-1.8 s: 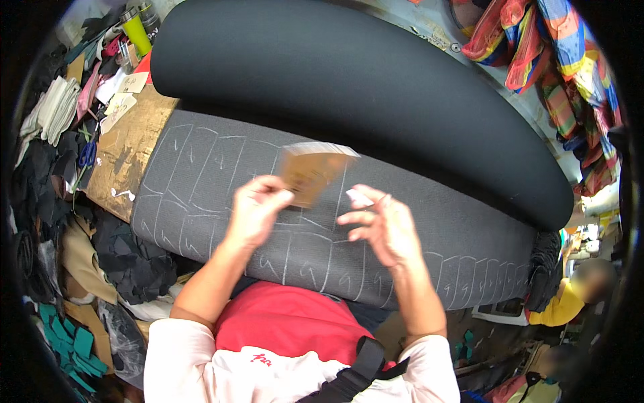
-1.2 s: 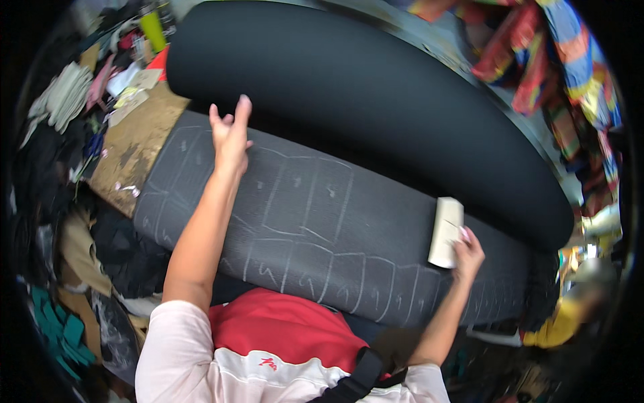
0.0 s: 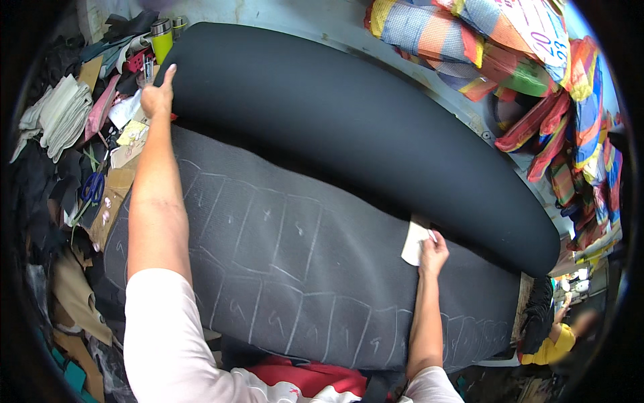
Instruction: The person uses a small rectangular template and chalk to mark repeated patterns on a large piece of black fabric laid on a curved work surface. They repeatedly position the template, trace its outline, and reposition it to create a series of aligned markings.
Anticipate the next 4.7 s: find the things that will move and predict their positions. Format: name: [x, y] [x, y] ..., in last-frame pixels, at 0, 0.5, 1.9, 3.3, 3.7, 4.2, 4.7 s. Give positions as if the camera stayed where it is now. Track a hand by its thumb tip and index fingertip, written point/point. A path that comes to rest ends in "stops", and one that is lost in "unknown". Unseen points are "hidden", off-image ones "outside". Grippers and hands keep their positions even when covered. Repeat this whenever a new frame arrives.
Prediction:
cream cardboard template marked 7-8: [416, 240] [403, 243] [398, 238] [410, 244] stops
small white chalk stick: [433, 236] [425, 241] [425, 239] [471, 279] [471, 279] [432, 241] [423, 246]
large roll of black fabric: [372, 131] [381, 147] stops
left hand: [176, 69]/[154, 90] [50, 292]/[31, 237] [214, 341]/[208, 305] outside/[141, 390] outside [258, 294]/[261, 267] [360, 185]/[345, 131]
right hand: [425, 238]/[430, 230] [410, 240]/[418, 230] [407, 236]/[414, 226] unknown

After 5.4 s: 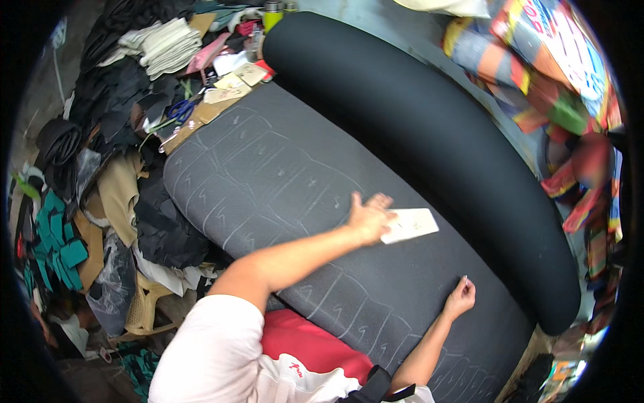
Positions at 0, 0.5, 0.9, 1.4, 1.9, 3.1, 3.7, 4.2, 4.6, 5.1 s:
cream cardboard template marked 7-8: [410, 225] [305, 156] [206, 90] [199, 89] stops
small white chalk stick: [465, 279] [463, 282] [463, 283] [463, 282] [462, 282] [445, 234] [457, 227] [456, 228] [450, 229] [479, 242]
curled white wrapper scrap: hidden hidden hidden hidden hidden hidden hidden [513, 245] [509, 248] [437, 162]
left hand: [384, 231]/[390, 217] [282, 165]/[274, 158] [210, 103]/[207, 96] [228, 103]/[226, 76] [208, 72]/[214, 58] [447, 233]/[453, 224] [457, 232]/[464, 219] [451, 231]/[459, 213] [451, 232]/[453, 230] [372, 147]/[378, 146]
right hand: [465, 277]/[463, 280] [466, 279]/[466, 284] [466, 281]/[466, 287] [465, 283]/[465, 288] [462, 280]/[463, 285] [449, 242]/[463, 232] [465, 242]/[473, 237] [464, 242]/[473, 239] [465, 241]/[470, 233] [487, 250]/[483, 245]

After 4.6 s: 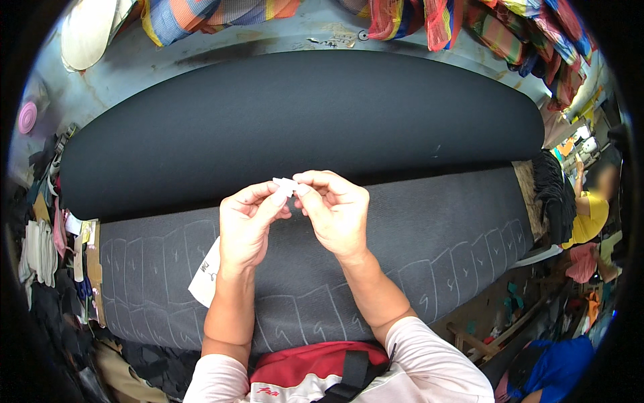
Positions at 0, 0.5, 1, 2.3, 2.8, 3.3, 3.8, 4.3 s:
small white chalk stick: [286, 184] [324, 167] [297, 173] [279, 194] [275, 191] [277, 195] [276, 192] [277, 187]
curled white wrapper scrap: [284, 191] [183, 167] [108, 298] stops
left hand: [278, 194]/[282, 187] [164, 195]/[169, 188] [104, 212]/[116, 206] [272, 199]/[250, 159] [271, 197]/[251, 157] [267, 196]/[249, 163] [267, 195]/[258, 168] [269, 190]/[278, 177]
right hand: [297, 189]/[294, 176] [336, 169]/[327, 167] [313, 174]/[299, 177] [288, 200]/[285, 190] [287, 199]/[285, 189] [287, 199]/[285, 189] [285, 192]/[274, 193] [288, 187]/[283, 171]

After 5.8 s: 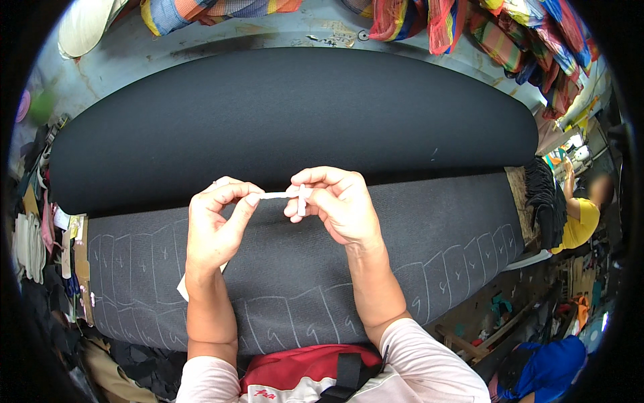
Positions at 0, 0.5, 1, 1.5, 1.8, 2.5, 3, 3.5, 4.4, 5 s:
small white chalk stick: [302, 200] [303, 200] [293, 201] [297, 195] [291, 196] [290, 195] [275, 196] [286, 183] [293, 178] [305, 170]
long white wrapper strip: [274, 195] [275, 190] [272, 202] [274, 206] [258, 210] [264, 194] [257, 199] [263, 196] [268, 185] [276, 181]
left hand: [258, 196]/[260, 193] [251, 191]/[259, 189] [261, 193]/[269, 198] [253, 199]/[259, 196] [285, 200]/[286, 190] [273, 188]/[275, 194] [269, 185]/[273, 190] [267, 186]/[270, 193] [253, 182]/[254, 190] [258, 183]/[260, 189]
right hand: [298, 189]/[291, 181] [301, 186]/[294, 176] [285, 200]/[279, 192] [289, 198]/[285, 181] [290, 203]/[289, 169] [285, 195]/[280, 182] [274, 201]/[272, 185] [286, 178]/[282, 173] [293, 170]/[289, 173] [305, 169]/[298, 164]

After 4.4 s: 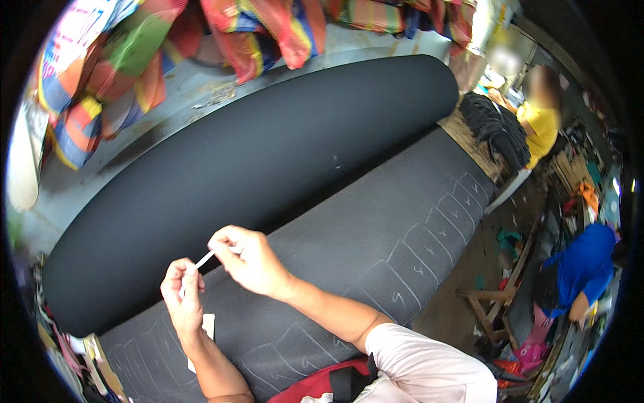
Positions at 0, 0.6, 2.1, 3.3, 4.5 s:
small white chalk stick: [216, 248] [221, 238] [245, 219] [240, 214] [193, 172]
long white wrapper strip: [202, 261] [205, 256] [206, 256] [152, 273] hidden
left hand: [192, 263]/[196, 269] [195, 263]/[200, 266] [191, 261]/[196, 267] [137, 276]/[144, 274] [114, 332]/[90, 336]
right hand: [213, 242]/[213, 245] [220, 238]/[214, 236] [244, 209]/[231, 224] [237, 208]/[230, 225] [172, 180]/[188, 175]

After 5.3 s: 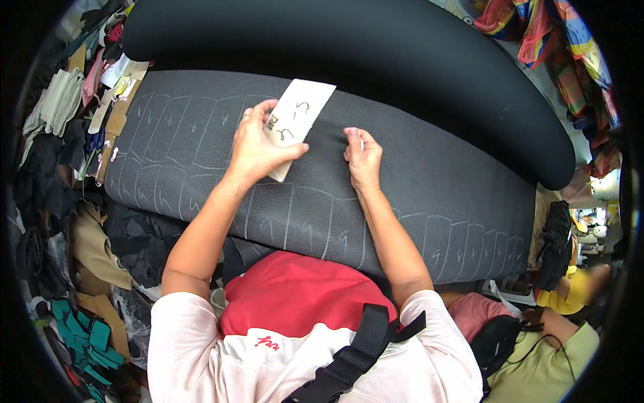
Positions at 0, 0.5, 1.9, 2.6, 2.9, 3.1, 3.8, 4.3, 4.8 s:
cardboard template marked 5-6: [296, 125] [302, 134] [288, 142] [289, 142] [289, 142] [289, 141] [345, 124] [323, 149] [324, 149]
small white chalk stick: [359, 141] hidden [316, 114] [320, 102] [301, 150] [287, 188] [397, 142] [349, 118] [351, 111]
left hand: [299, 152]/[271, 106] [254, 120]/[255, 110] [285, 164]/[284, 125] [287, 164]/[284, 126] [286, 162]/[284, 124] [286, 162]/[283, 122] [310, 129]/[316, 120] [313, 178]/[316, 136] [312, 178]/[315, 135]
right hand: [346, 129]/[343, 133] [312, 160]/[301, 149] [317, 116]/[317, 108] [320, 106]/[321, 105] [313, 137]/[314, 139] [293, 187]/[292, 185] [390, 145]/[386, 144] [348, 122]/[349, 120] [351, 115]/[351, 113]

